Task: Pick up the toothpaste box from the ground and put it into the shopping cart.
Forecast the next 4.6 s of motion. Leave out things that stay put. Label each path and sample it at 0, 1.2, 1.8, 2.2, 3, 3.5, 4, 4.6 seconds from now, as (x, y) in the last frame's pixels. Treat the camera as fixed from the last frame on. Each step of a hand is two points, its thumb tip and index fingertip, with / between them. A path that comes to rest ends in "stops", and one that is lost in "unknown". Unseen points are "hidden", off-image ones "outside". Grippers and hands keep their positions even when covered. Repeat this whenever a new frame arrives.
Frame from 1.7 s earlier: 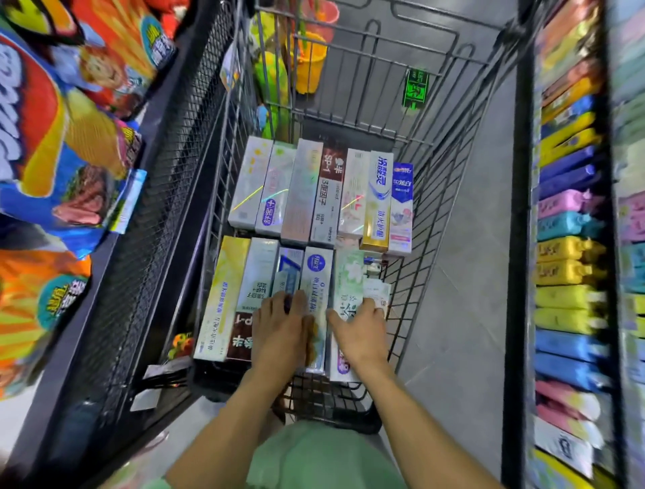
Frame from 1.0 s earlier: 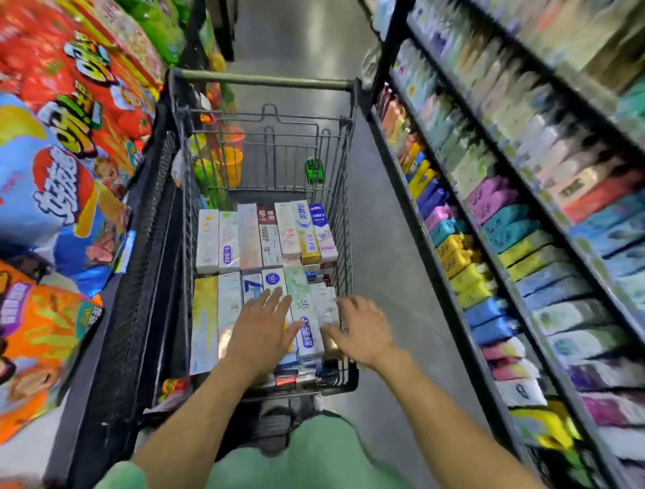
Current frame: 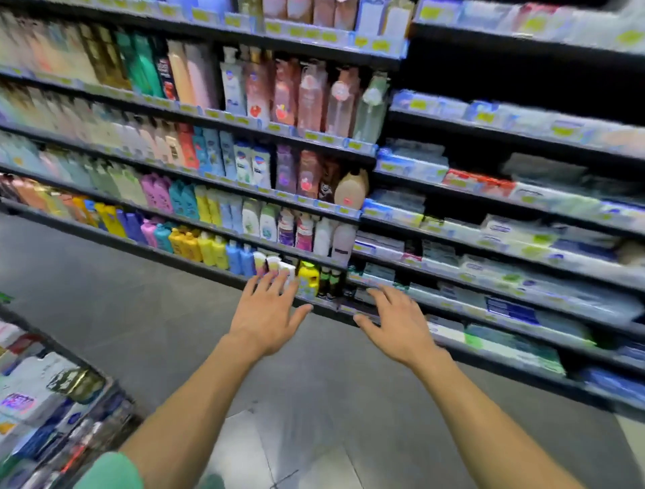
left hand: (313, 302)/(298, 274) outside outside outside outside outside unknown
right hand: (356, 313)/(369, 291) outside outside outside outside outside unknown

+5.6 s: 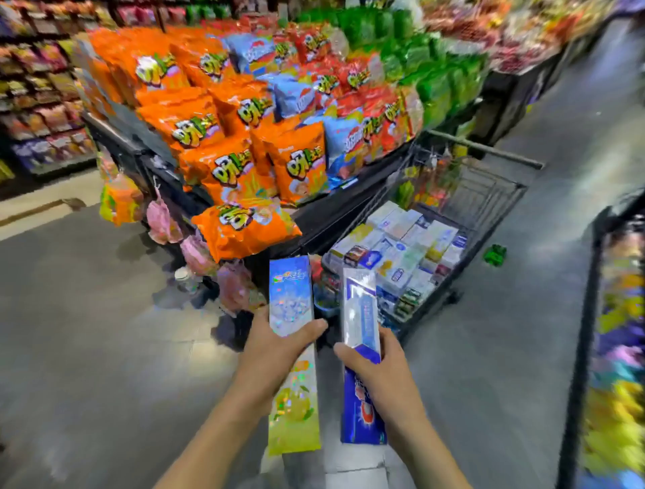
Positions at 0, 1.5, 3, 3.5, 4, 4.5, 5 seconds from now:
blue and yellow lemon Crest toothpaste box: (294, 355) (430, 274) (416, 289) (416, 289) (416, 289) (416, 289) hidden
silver and navy Crest 7 toothpaste box with light blue panel: (362, 353) (504, 256) (446, 230) (454, 230) (453, 211) (465, 217) hidden
left hand: (327, 327)/(303, 307) (442, 276)/(426, 268) (414, 265)/(412, 256) (413, 266)/(412, 255) (415, 264)/(412, 257) (497, 274)/(515, 264) outside
right hand: (334, 349)/(355, 326) (484, 265)/(499, 264) (433, 246)/(447, 246) (450, 240)/(460, 243) (442, 236)/(457, 230) (525, 277)/(563, 285) outside

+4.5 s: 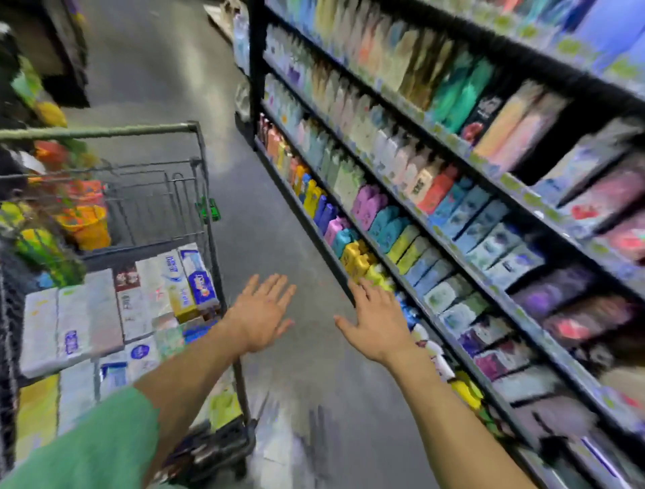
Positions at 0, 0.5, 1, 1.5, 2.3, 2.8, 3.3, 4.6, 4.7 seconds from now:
left hand: (296, 316)/(292, 281) outside unknown
right hand: (333, 314)/(351, 280) outside unknown

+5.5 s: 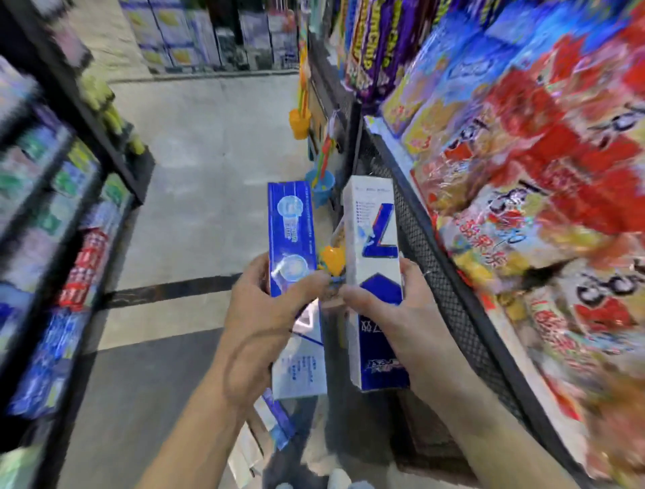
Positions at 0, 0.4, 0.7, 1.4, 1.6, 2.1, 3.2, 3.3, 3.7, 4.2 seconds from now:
blue and white toothpaste box with circles: (296, 288) (354, 237) outside hidden hidden hidden hidden hidden hidden hidden
white and navy Crest 7 toothpaste box: (375, 282) (579, 284) hidden hidden hidden hidden hidden hidden hidden hidden
left hand: (330, 283)/(314, 264) (447, 213)/(395, 199) unknown
right hand: (343, 298)/(367, 266) (497, 286)/(556, 230) unknown

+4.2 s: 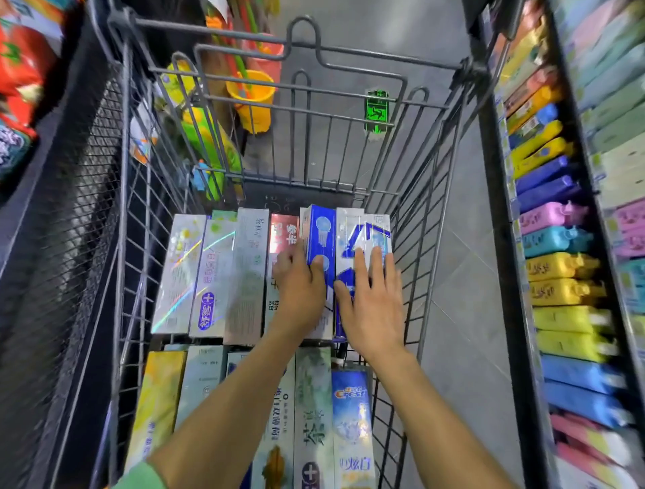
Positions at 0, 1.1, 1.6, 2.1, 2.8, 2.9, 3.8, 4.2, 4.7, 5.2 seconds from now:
blue and white toothpaste box with circles: (321, 264) (320, 237) stops
white and navy Crest 7 toothpaste box: (350, 270) (351, 229) stops
left hand: (316, 259)/(309, 248) outside unknown
right hand: (340, 281)/(362, 256) outside unknown

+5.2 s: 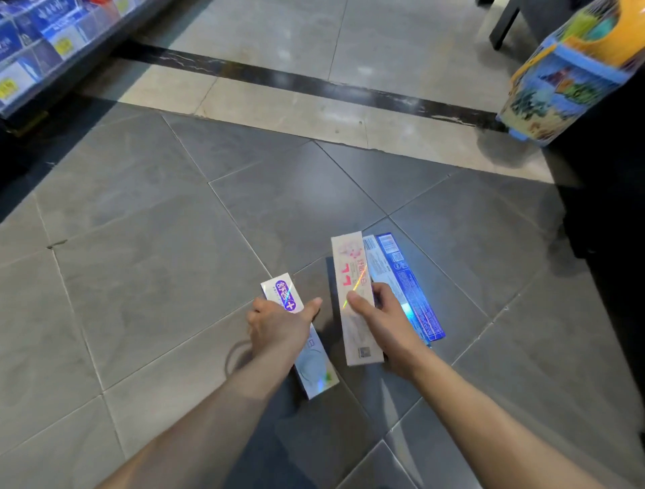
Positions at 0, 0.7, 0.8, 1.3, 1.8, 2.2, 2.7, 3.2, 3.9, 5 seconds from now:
white toothpaste box with purple logo: (301, 338) (270, 274) (263, 262) hidden hidden hidden hidden hidden hidden hidden
white toothpaste box with pink 77: (356, 298) (339, 270) (335, 256) hidden hidden hidden hidden hidden hidden hidden
left hand: (319, 300)/(273, 309) (292, 254)/(284, 258) (286, 245)/(278, 248) unknown
right hand: (346, 293)/(355, 290) (332, 264)/(340, 261) (322, 254)/(335, 252) unknown

